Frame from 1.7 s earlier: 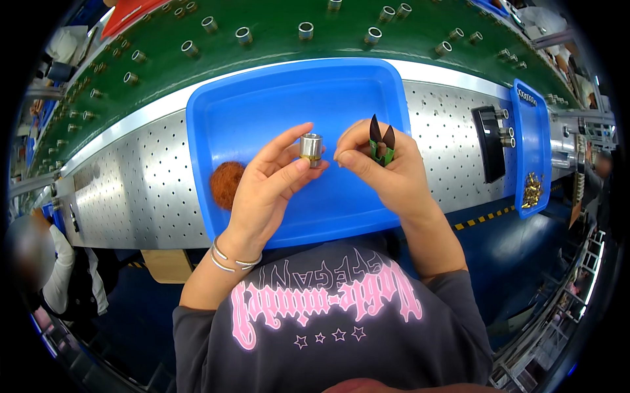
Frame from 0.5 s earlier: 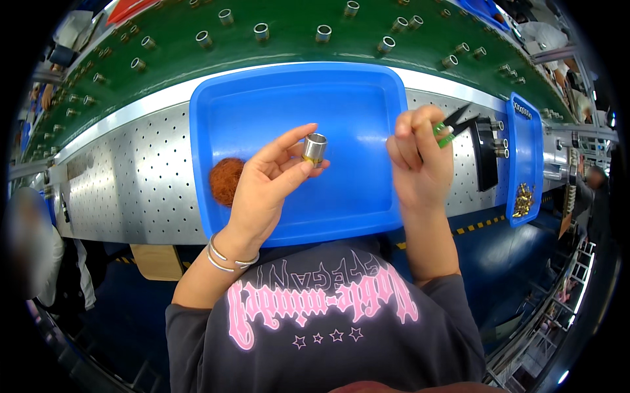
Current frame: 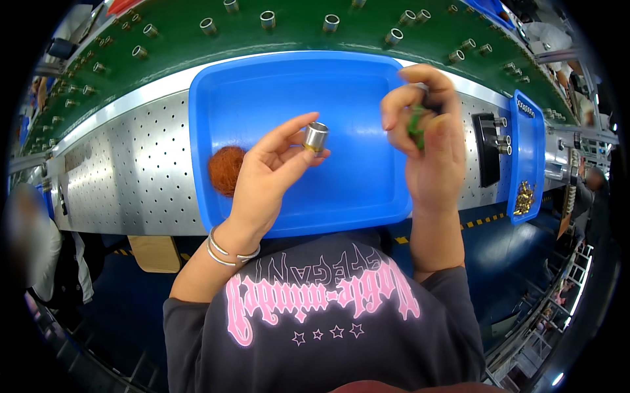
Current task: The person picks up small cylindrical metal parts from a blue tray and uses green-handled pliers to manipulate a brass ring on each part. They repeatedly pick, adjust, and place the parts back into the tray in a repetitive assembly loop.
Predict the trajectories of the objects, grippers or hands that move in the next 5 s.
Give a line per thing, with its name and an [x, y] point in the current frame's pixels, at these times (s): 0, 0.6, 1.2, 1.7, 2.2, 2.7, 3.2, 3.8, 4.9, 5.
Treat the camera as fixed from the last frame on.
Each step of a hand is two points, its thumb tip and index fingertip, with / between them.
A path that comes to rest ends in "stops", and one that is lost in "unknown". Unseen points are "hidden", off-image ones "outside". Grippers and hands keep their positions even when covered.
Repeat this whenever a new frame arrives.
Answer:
green-handled snips: [418, 118] [345, 144] [355, 147] [335, 145] [364, 148] [363, 155] [373, 165] [348, 148] [386, 79] [390, 26]
metal cylinder with brass ring: [315, 137] [310, 128] [313, 133] [324, 130] [335, 131] [326, 133] [322, 145] [306, 130] [347, 78] [361, 22]
left hand: [315, 154]/[316, 117] [309, 143]/[304, 109] [310, 147]/[310, 113] [311, 147]/[308, 113] [318, 144]/[318, 113] [326, 151]/[323, 112] [322, 158]/[327, 123] [310, 145]/[306, 108] [322, 170]/[326, 150] [320, 171]/[325, 171]
right hand: [429, 115]/[398, 89] [336, 149]/[338, 136] [339, 153]/[344, 138] [337, 158]/[340, 143] [358, 149]/[359, 134] [352, 153]/[354, 136] [355, 156]/[358, 143] [336, 155]/[339, 138] [358, 77]/[354, 74] [369, 28]/[369, 28]

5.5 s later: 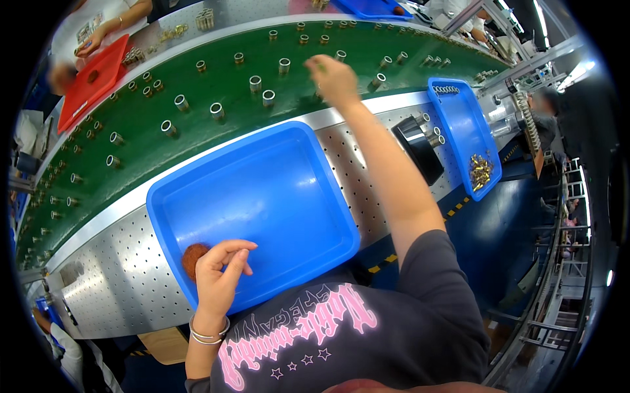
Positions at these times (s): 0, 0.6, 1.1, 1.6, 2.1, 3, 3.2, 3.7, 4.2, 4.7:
green-handled snips: [319, 69] [331, 102] [283, 213] [281, 212] [281, 210] [287, 193] [288, 199] [283, 189] [283, 163] [341, 168]
metal cylinder with brass ring: [306, 107] [307, 119] [245, 222] [241, 222] [239, 217] [258, 231] [248, 224] [254, 224] [261, 229] [245, 216]
left hand: [245, 253]/[251, 246] [250, 234]/[246, 211] [257, 234]/[242, 203] [242, 231]/[242, 203] [239, 228]/[237, 199] [259, 240]/[247, 202] [250, 237]/[243, 204] [258, 237]/[251, 204] [263, 242]/[250, 206] [244, 229]/[236, 200]
right hand: [312, 64]/[312, 63] [318, 109]/[317, 115] [259, 224]/[255, 212] [256, 225]/[256, 223] [260, 216]/[262, 215] [270, 211]/[269, 207] [268, 217]/[268, 218] [260, 209]/[260, 211] [263, 177]/[265, 181] [301, 183]/[295, 188]

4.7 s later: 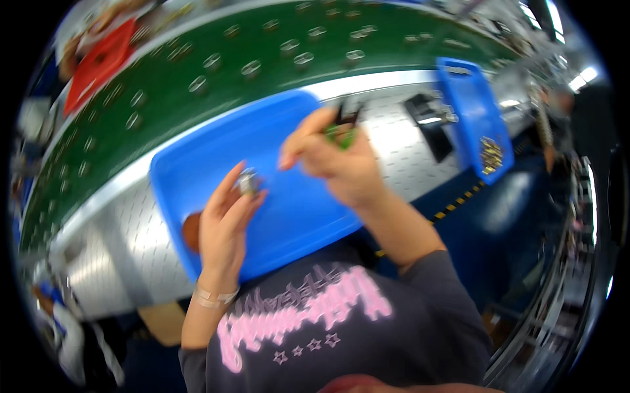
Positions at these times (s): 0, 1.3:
green-handled snips: [345, 126] [269, 182]
right hand: [303, 140]/[297, 146] [263, 187]/[260, 177]

